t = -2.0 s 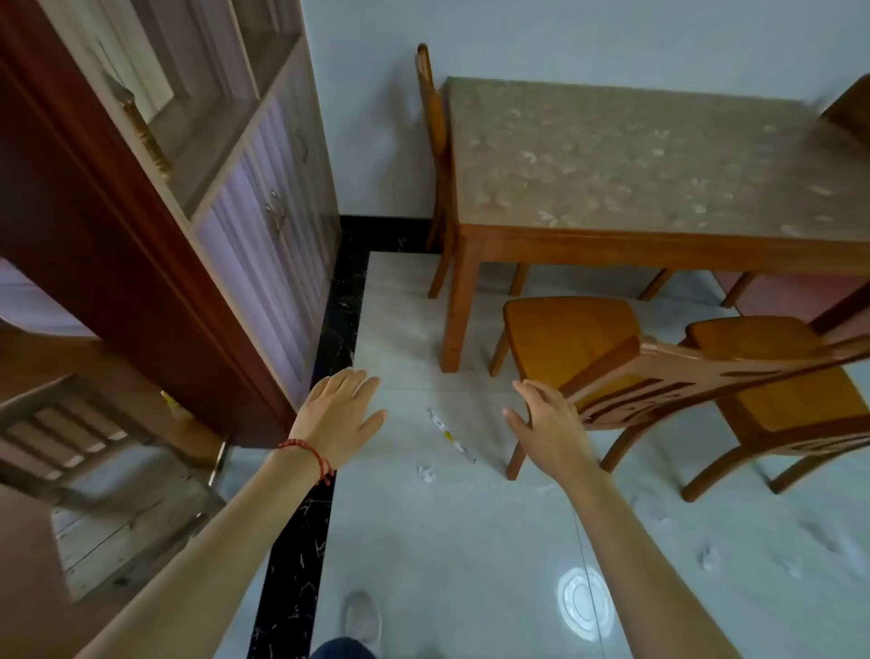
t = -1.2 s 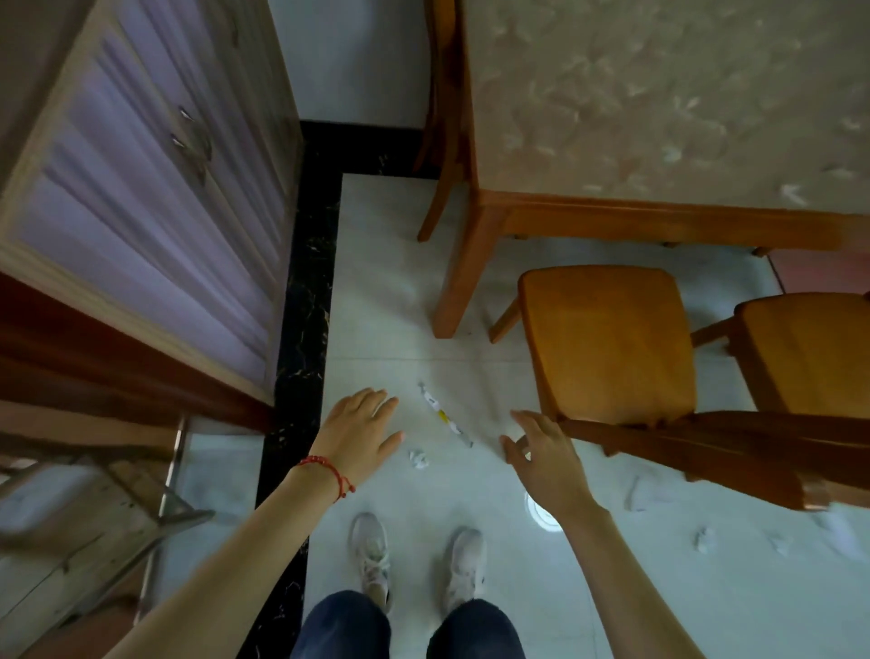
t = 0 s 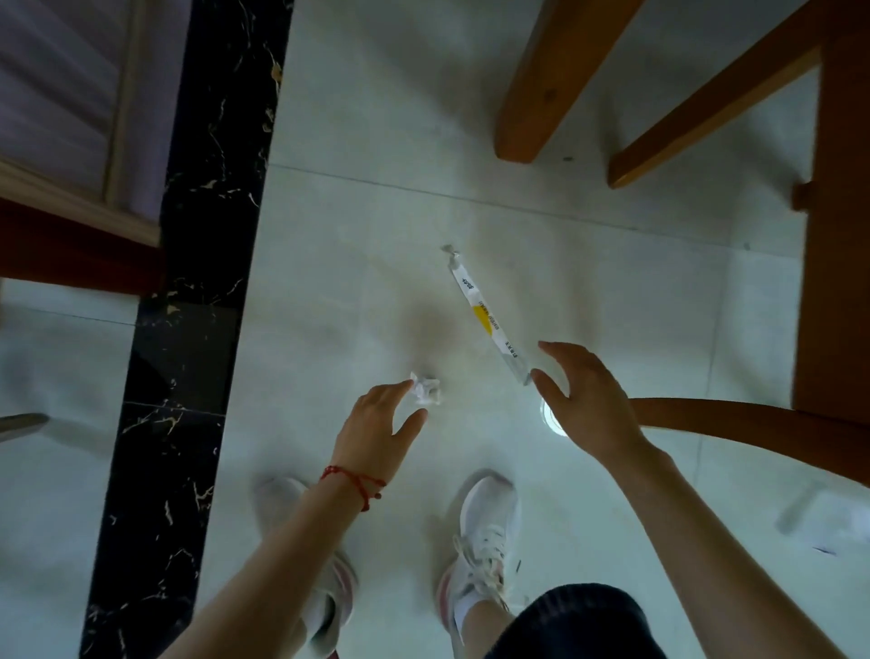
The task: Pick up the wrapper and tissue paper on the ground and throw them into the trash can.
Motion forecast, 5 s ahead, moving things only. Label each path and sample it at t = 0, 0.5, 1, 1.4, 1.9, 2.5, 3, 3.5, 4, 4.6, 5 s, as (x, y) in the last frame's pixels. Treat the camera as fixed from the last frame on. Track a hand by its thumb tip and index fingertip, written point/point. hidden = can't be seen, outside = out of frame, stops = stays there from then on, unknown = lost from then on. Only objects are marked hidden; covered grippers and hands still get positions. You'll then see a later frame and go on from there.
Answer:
crumpled white tissue: (427, 390) (423, 389) (435, 374) (425, 348) (419, 334) (402, 343) (272, 330) hidden hidden hidden hidden
long white and yellow wrapper: (485, 318) (485, 318) (485, 318) (485, 313) (476, 316) (465, 329) (451, 306) hidden hidden hidden hidden
left hand: (423, 406)/(411, 373) (436, 396)/(419, 371) (434, 370)/(433, 371) (421, 349)/(417, 345) (415, 334)/(410, 331) (398, 344)/(390, 336) (256, 333)/(234, 311) unknown
right hand: (536, 371)/(541, 343) (497, 348)/(503, 328) (495, 333)/(502, 314) (483, 321)/(492, 308) (472, 320)/(468, 314) (463, 333)/(455, 326) (440, 306)/(425, 289) unknown

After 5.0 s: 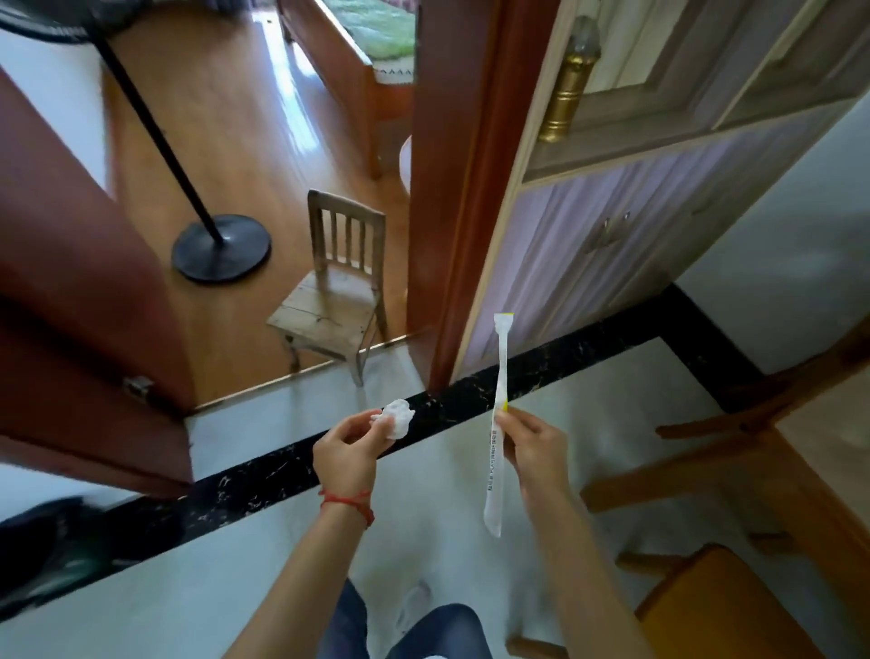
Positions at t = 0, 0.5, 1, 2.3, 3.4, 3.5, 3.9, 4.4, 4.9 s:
crumpled white tissue: (396, 419) (178, 543) outside outside outside outside outside stops
long white and yellow wrapper: (499, 421) (270, 500) outside outside outside outside outside outside outside
left hand: (391, 416)/(387, 412) (148, 558)/(134, 561) outside outside outside outside outside outside outside
right hand: (494, 412)/(490, 409) (268, 496)/(268, 490) outside outside outside outside outside outside outside

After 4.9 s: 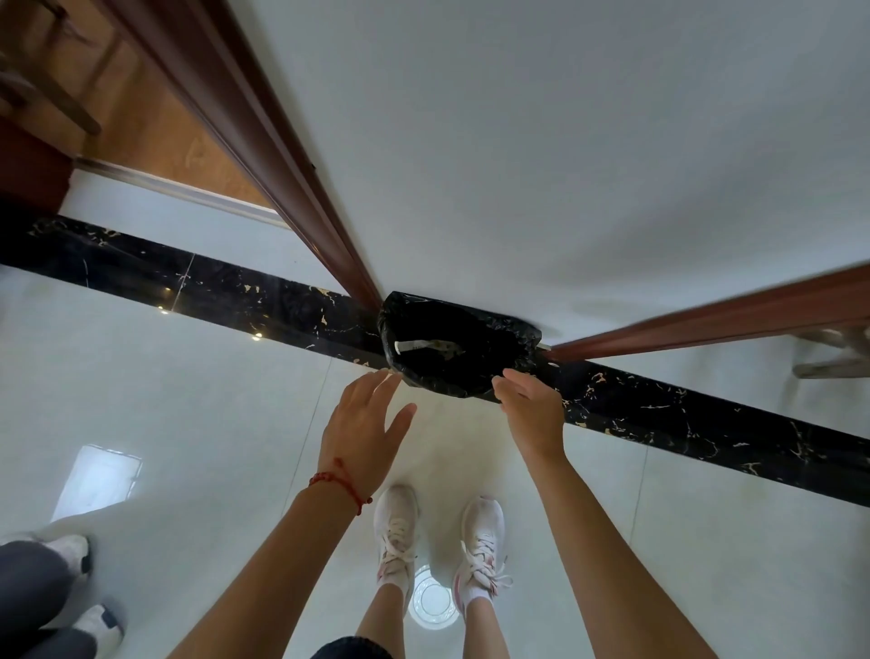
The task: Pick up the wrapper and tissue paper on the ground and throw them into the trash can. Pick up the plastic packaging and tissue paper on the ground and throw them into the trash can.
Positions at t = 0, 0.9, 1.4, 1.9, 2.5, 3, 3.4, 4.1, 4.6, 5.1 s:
left hand: (412, 399)/(395, 376) (687, 612)/(535, 418) unknown
right hand: (494, 382)/(490, 379) (869, 575)/(822, 455) outside unknown

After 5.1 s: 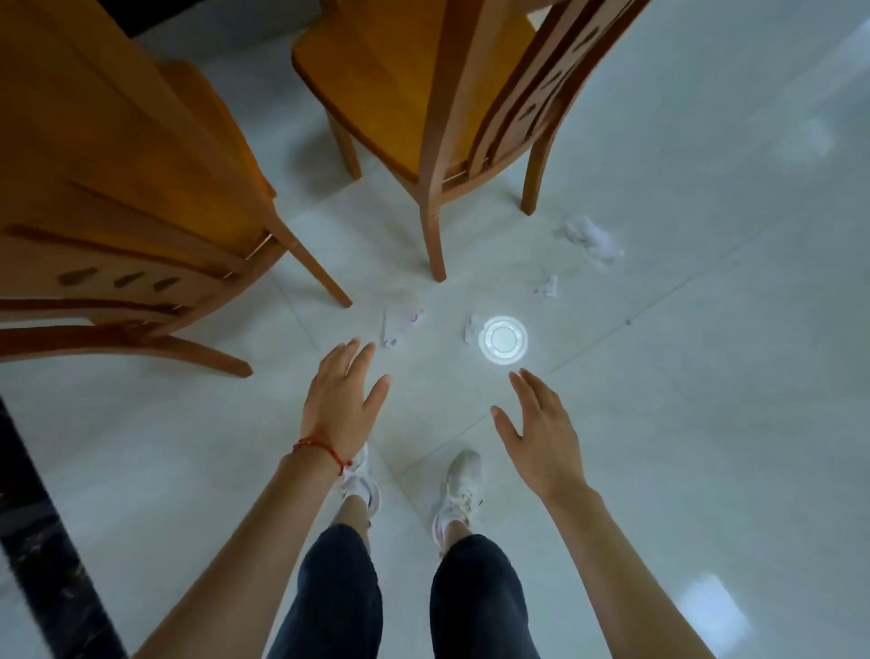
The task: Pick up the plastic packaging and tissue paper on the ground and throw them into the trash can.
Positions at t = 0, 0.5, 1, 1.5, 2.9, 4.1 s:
clear plastic packaging with pink label: (401, 326) (401, 326) (401, 326) (401, 326) (404, 307) (370, 308)
left hand: (385, 374)/(369, 342) (391, 335)/(381, 318) (393, 325)/(383, 315) (394, 327)/(385, 317) (403, 324)/(398, 316) (362, 336)/(359, 318)
right hand: (496, 406)/(512, 369) (475, 354)/(489, 332) (467, 338)/(476, 322) (462, 339)/(466, 323) (458, 341)/(459, 335) (456, 334)/(459, 320)

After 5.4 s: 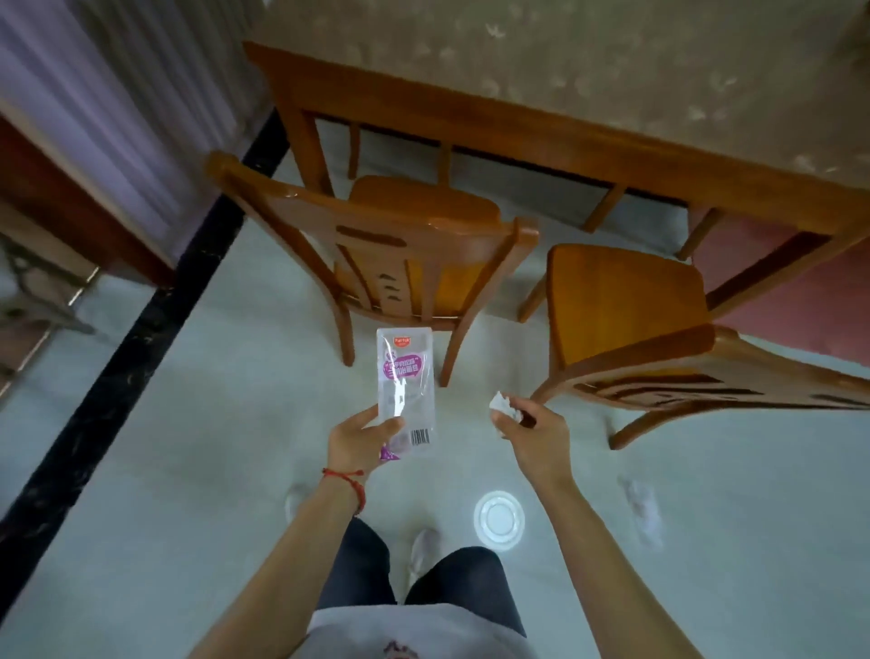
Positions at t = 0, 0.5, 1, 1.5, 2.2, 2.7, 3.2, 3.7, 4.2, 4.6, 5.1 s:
clear plastic packaging with pink label: (406, 391) (138, 532) outside outside outside outside outside outside outside stops
crumpled white tissue: (506, 408) (333, 426) (62, 627) outside outside outside outside outside outside outside outside
left hand: (403, 418)/(393, 410) (180, 553)/(172, 540) outside outside outside outside outside outside outside outside outside
right hand: (496, 406)/(500, 396) (282, 468)/(291, 442) outside outside outside outside outside outside outside outside outside

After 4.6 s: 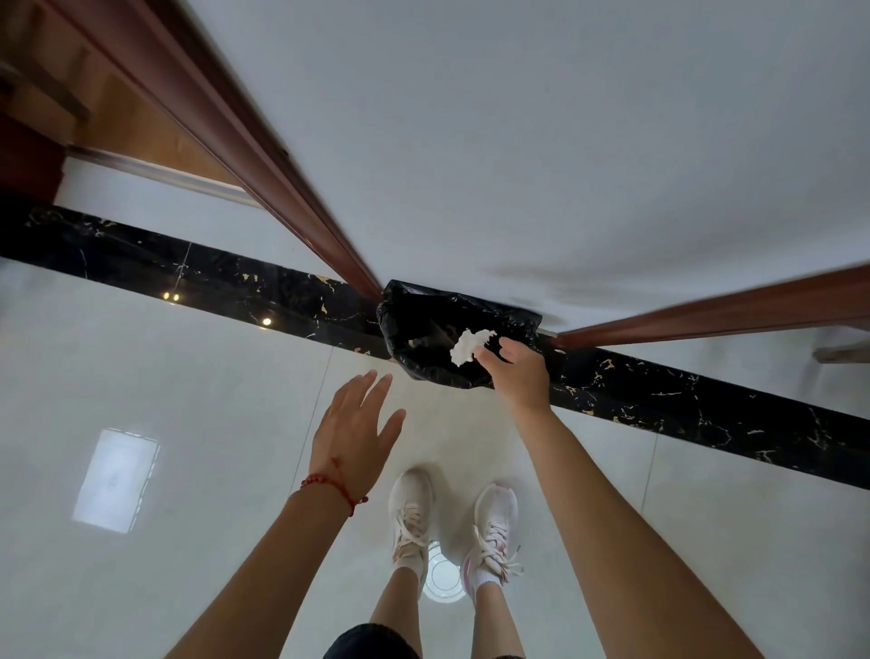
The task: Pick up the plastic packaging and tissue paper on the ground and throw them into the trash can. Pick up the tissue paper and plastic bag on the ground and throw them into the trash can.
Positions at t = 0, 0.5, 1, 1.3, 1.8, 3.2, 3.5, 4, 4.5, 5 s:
left hand: (399, 406)/(384, 371) (412, 407)/(393, 357) (445, 524)/(403, 402) outside/(498, 476) outside unknown
right hand: (474, 349)/(489, 342) (519, 419)/(538, 378) (668, 519)/(701, 435) outside outside unknown

